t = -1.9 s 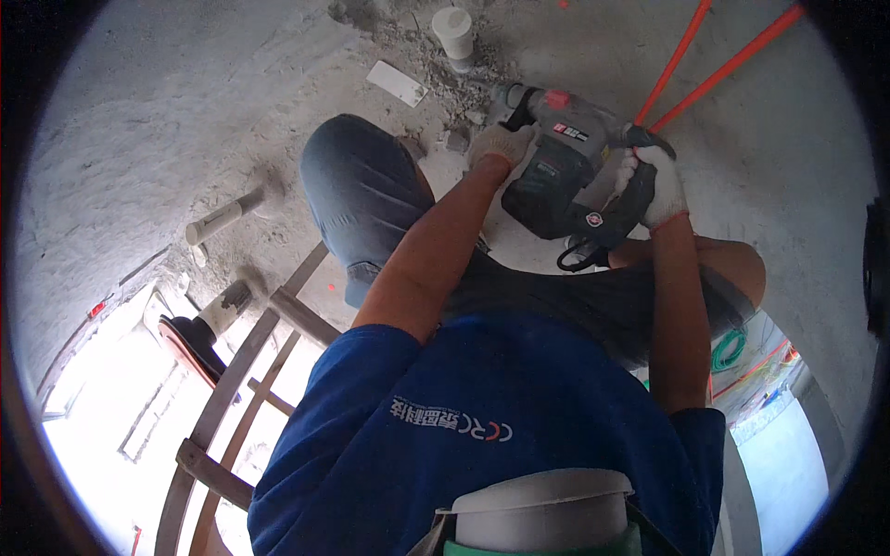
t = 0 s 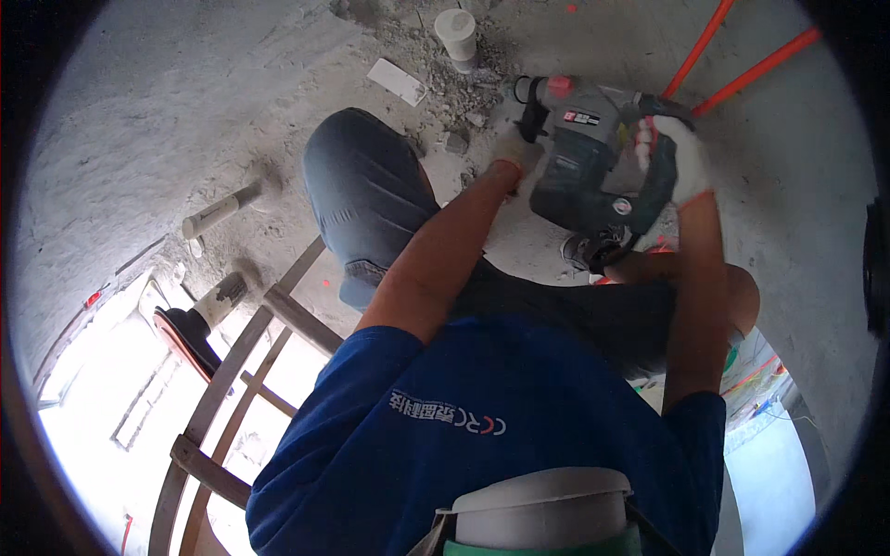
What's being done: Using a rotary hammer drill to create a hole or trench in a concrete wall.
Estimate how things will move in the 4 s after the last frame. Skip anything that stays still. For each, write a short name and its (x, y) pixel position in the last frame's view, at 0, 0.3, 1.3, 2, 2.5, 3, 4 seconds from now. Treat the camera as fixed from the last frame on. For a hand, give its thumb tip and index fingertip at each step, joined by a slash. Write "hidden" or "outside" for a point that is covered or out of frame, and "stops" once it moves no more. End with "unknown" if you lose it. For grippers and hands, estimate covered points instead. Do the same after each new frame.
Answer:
gray and green rotary hammer drill: (590, 146) (588, 167) (580, 177) (591, 133) (593, 143) (583, 147) (594, 138)
left hand: (539, 145)/(530, 141) (528, 153)/(522, 144) (541, 149)/(533, 144) (551, 127)/(550, 130) (547, 143)/(536, 140) (544, 136)/(533, 132) (546, 138)/(538, 133)
right hand: (658, 120)/(649, 123) (650, 165)/(641, 165) (642, 181)/(634, 176) (631, 90)/(626, 98) (661, 116)/(652, 123) (655, 117)/(645, 121) (673, 114)/(663, 118)

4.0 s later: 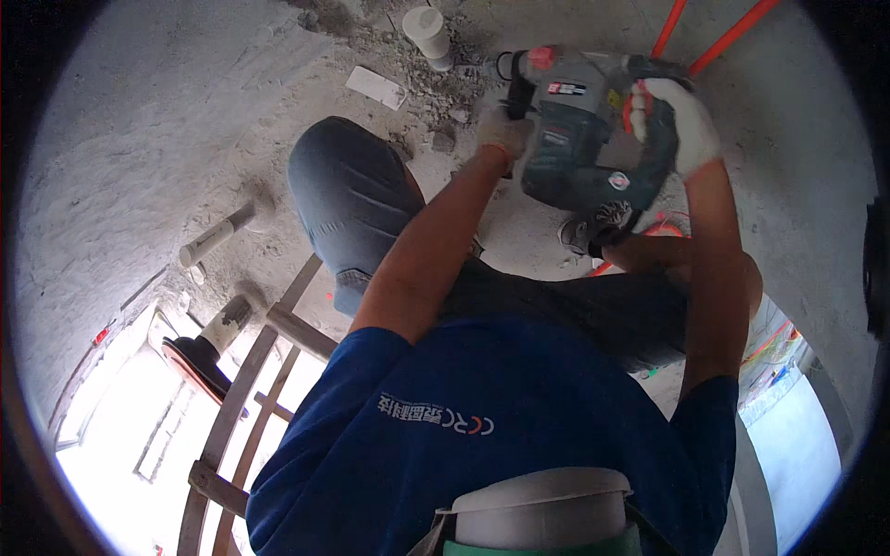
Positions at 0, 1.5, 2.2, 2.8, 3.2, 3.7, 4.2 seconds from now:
gray and green rotary hammer drill: (578, 120) (557, 130) (515, 123) (446, 96) (411, 52) (395, 38) (379, 53)
left hand: (531, 126)/(522, 122) (508, 133)/(503, 131) (498, 102)/(502, 97) (449, 91)/(461, 79) (432, 70)/(439, 58) (433, 61)/(436, 52) (415, 66)/(427, 52)
right hand: (655, 85)/(645, 91) (619, 84)/(612, 94) (493, 163)/(500, 159) (372, 98)/(402, 98) (305, 36)/(330, 33) (274, 24)/(297, 25) (251, 58)/(274, 61)

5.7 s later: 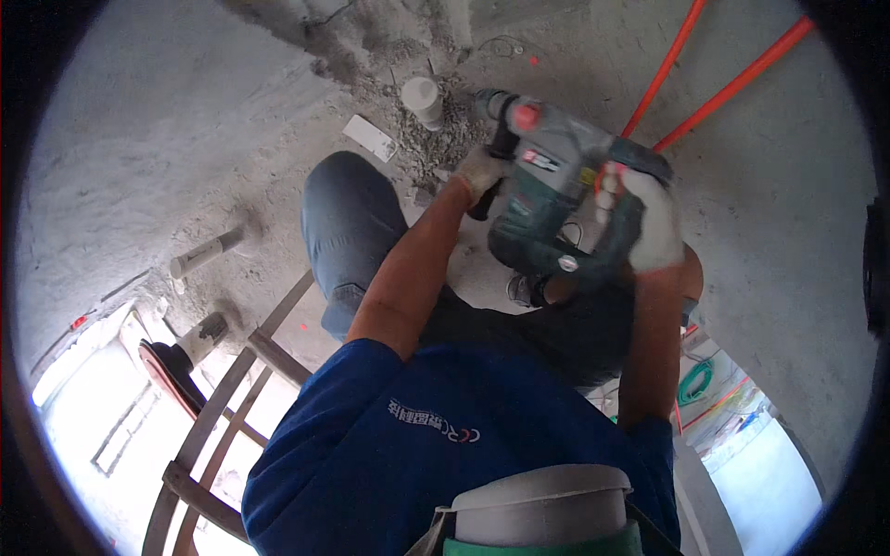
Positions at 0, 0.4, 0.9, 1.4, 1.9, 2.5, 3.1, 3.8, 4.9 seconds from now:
gray and green rotary hammer drill: (556, 181) (521, 164) (538, 163) (526, 169) (542, 147) (539, 121) (540, 122) (527, 119) (529, 113)
left hand: (513, 169)/(513, 168) (474, 151)/(466, 153) (477, 170)/(465, 154) (467, 163)/(445, 156) (489, 163)/(482, 160) (490, 146)/(482, 147) (479, 144)/(462, 141) (476, 136)/(462, 136) (484, 102)/(488, 101)
right hand: (632, 173)/(616, 170) (576, 138)/(571, 142) (599, 162)/(591, 155) (586, 166)/(577, 162) (612, 115)/(602, 121) (602, 76)/(597, 85) (603, 98)/(595, 101) (592, 89)/(584, 96) (577, 81)/(572, 86)

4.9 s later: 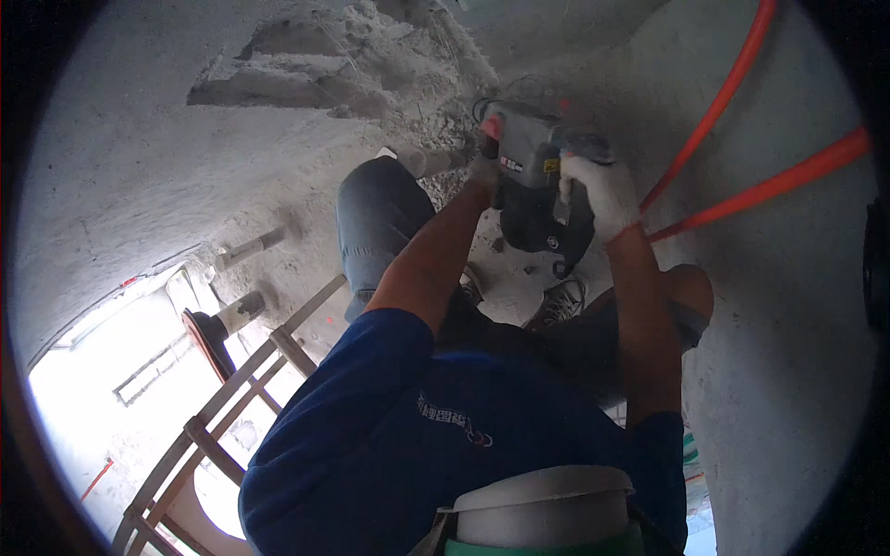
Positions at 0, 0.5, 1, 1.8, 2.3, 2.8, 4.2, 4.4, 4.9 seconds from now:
gray and green rotary hammer drill: (535, 174) (546, 158) (542, 177) (549, 180) (527, 190) (533, 192) (531, 198) (531, 196) (574, 220)
left hand: (503, 148)/(511, 145) (510, 175)/(505, 164) (507, 173)/(499, 171) (519, 166)/(514, 166) (503, 171)/(497, 164) (504, 158)/(499, 160) (507, 161)/(497, 154) (503, 160)/(498, 162) (537, 178)/(549, 183)
right hand: (567, 161)/(564, 163) (597, 126)/(590, 129) (590, 160)/(583, 162) (596, 171)/(588, 167) (572, 193)/(571, 185) (579, 196)/(576, 193) (575, 202)/(574, 196) (579, 203)/(576, 199) (603, 251)/(607, 237)

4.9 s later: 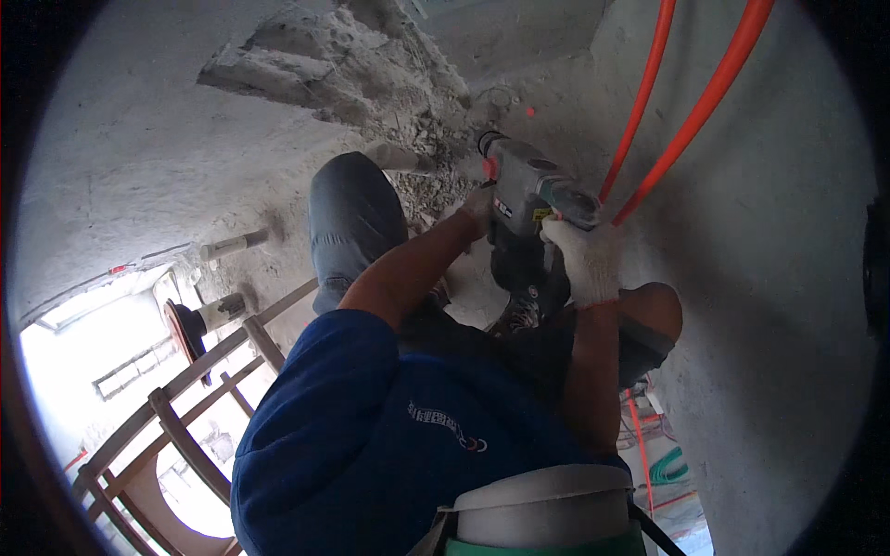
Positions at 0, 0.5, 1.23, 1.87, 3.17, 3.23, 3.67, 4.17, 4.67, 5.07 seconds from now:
gray and green rotary hammer drill: (531, 211) (464, 136) (377, 87) (339, 97) (335, 91) (334, 91) (350, 89) (417, 141) (365, 118) (361, 123)
left hand: (500, 178)/(514, 185) (458, 147)/(460, 132) (454, 104)/(429, 100) (386, 101)/(387, 112) (368, 75)/(375, 80) (371, 80)/(376, 85) (406, 85)/(403, 88) (498, 207)/(469, 156) (447, 160)/(421, 107) (431, 153)/(423, 121)
right hand: (551, 228)/(556, 215) (448, 118)/(459, 126) (349, 55)/(366, 62) (314, 74)/(334, 80) (314, 73)/(338, 70) (313, 77)/(336, 74) (322, 71)/(342, 73) (408, 142)/(418, 135) (334, 101)/(350, 104) (337, 107)/(352, 105)

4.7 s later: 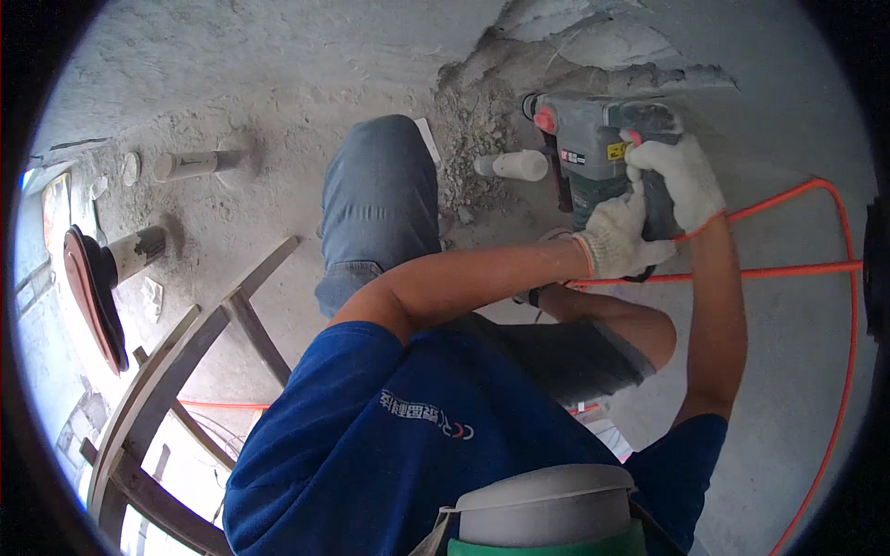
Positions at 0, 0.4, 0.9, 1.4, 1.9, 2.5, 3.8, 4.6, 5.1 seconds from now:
gray and green rotary hammer drill: (601, 156) (582, 149) (579, 148) (566, 126) (552, 92) (553, 89) (575, 160) (593, 174) (583, 129)
left hand: (664, 250)/(624, 173) (648, 232)/(617, 182) (646, 229)/(615, 185) (646, 201)/(604, 142) (648, 145)/(618, 116) (650, 126)/(622, 104) (617, 242)/(593, 180) (651, 262)/(611, 187) (657, 191)/(614, 147)
right hand: (638, 153)/(633, 158) (615, 143)/(607, 141) (614, 142)/(606, 139) (592, 105)/(592, 113) (562, 67)/(574, 84) (559, 63)/(565, 76) (609, 172)/(602, 162) (631, 176)/(621, 179) (603, 109)/(606, 127)

